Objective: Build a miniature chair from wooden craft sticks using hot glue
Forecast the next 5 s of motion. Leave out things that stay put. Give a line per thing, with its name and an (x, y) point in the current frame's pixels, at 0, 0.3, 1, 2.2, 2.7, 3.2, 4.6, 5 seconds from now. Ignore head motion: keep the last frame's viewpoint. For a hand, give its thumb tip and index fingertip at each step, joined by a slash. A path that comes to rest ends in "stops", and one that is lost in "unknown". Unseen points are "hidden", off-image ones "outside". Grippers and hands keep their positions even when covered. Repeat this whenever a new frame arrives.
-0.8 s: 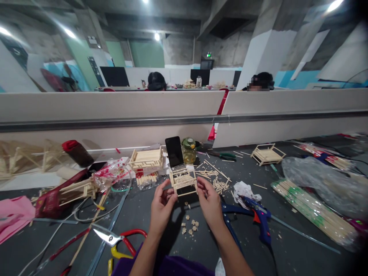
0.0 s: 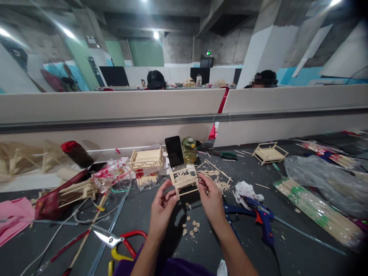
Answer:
left hand: (177, 195)/(170, 180) (178, 196)/(171, 183) (177, 198)/(171, 184) (213, 269)/(195, 236) (163, 212)/(150, 190) (123, 191)/(122, 175) unknown
right hand: (201, 184)/(197, 174) (200, 186)/(197, 177) (200, 187)/(197, 178) (231, 220)/(203, 194) (280, 266)/(234, 231) (250, 227)/(234, 213) (250, 165)/(248, 162) (266, 218)/(275, 230)

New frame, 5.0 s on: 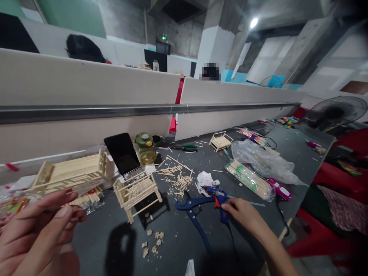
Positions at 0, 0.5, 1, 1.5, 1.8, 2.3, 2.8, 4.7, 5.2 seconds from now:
blue hot glue gun: (220, 199) (215, 186) (212, 181) (211, 190) (216, 185) (210, 176) stops
crumpled white tissue: (206, 182) (206, 182) (206, 182) (206, 182) (203, 179) (199, 171) stops
right hand: (223, 203)/(230, 212) (214, 195)/(222, 203) (210, 186)/(216, 195) (211, 194)/(215, 200) (217, 189)/(219, 194) (210, 177)/(213, 184) (219, 195)/(222, 199) (246, 185)/(247, 189) (240, 181)/(239, 181)

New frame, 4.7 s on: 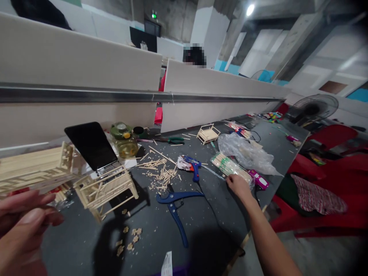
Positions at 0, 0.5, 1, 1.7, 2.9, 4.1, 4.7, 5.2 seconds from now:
blue-handled cutter: (175, 205) (175, 205) (175, 205) (175, 205) (175, 205) (161, 205) (159, 194) (181, 203)
right hand: (229, 177)/(229, 181) (224, 173)/(222, 174) (220, 167)/(217, 166) (167, 212)/(166, 203) (170, 208)/(176, 214) (164, 219)/(169, 226) (159, 209)/(162, 215) (183, 218)/(185, 227)

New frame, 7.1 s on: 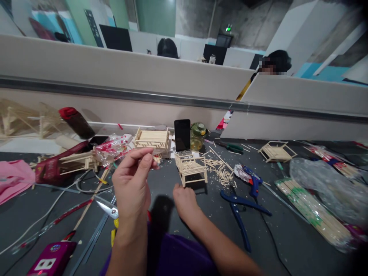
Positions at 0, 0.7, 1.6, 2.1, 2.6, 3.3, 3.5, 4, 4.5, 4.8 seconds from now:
bunch of small wooden flower pieces: (192, 209) (192, 209) (192, 209) (186, 208) (172, 194) (169, 191) stops
tiny wooden piece: hidden hidden hidden (165, 164) (152, 164) (152, 165) (151, 164) (157, 163) (188, 172) (177, 167)
left hand: (153, 155)/(151, 149) (198, 170)/(199, 164) (186, 169)/(187, 165) (165, 164)/(166, 159) (153, 164)/(153, 158) (151, 164)/(152, 158) (150, 164)/(151, 158) (156, 165)/(156, 158) (187, 174)/(186, 167) (177, 169)/(174, 162)
right hand: (180, 193)/(176, 193) (220, 202)/(218, 205) (220, 212)/(218, 212) (186, 212)/(186, 200) (188, 195)/(186, 184) (176, 196)/(173, 192) (179, 202)/(178, 203) (190, 212)/(188, 213) (238, 178)/(233, 171) (234, 201)/(229, 201)

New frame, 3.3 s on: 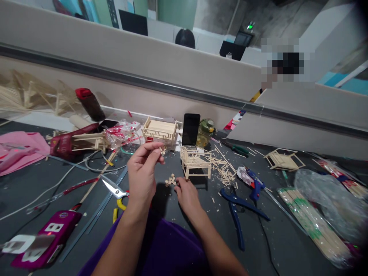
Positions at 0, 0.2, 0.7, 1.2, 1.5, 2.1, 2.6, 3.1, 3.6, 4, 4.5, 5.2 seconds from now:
tiny wooden piece: (162, 150) (161, 150) (167, 149) (196, 163) (186, 156) (184, 155) (184, 156) (190, 159) (192, 159) (191, 158) (219, 184) (222, 190)
left hand: (161, 150)/(162, 144) (160, 149)/(161, 144) (166, 151)/(167, 145) (195, 164)/(195, 157) (185, 157)/(184, 150) (183, 158)/(182, 151) (184, 158)/(184, 151) (189, 160)/(188, 153) (192, 161)/(189, 154) (191, 160)/(188, 152) (221, 187)/(217, 181) (223, 193)/(221, 191)
right hand: (177, 187)/(175, 183) (179, 193)/(178, 194) (189, 204)/(187, 205) (242, 179)/(237, 171) (235, 199)/(230, 200) (199, 206)/(194, 204) (223, 207)/(215, 196) (217, 204)/(210, 196) (216, 194)/(210, 182) (223, 212)/(214, 206) (226, 189)/(220, 183) (224, 190)/(220, 194)

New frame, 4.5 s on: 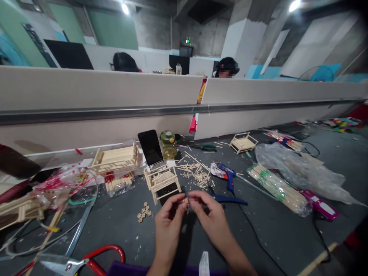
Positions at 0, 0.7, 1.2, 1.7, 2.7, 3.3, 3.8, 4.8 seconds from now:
tiny wooden piece: (186, 199) (193, 203) (193, 205) (193, 205) (192, 206) (193, 207) (194, 205) (196, 207)
left hand: (187, 203)/(185, 196) (194, 206)/(194, 204) (193, 206)/(197, 209) (193, 207)/(196, 210) (194, 206)/(193, 205) (194, 207)/(194, 206) (193, 206)/(192, 205) (198, 210)/(199, 211)
right hand: (194, 202)/(188, 197) (193, 203)/(193, 208) (194, 204)/(194, 212) (195, 203)/(194, 210) (193, 207)/(192, 211) (192, 204)/(193, 212) (193, 204)/(194, 208) (195, 205)/(197, 213)

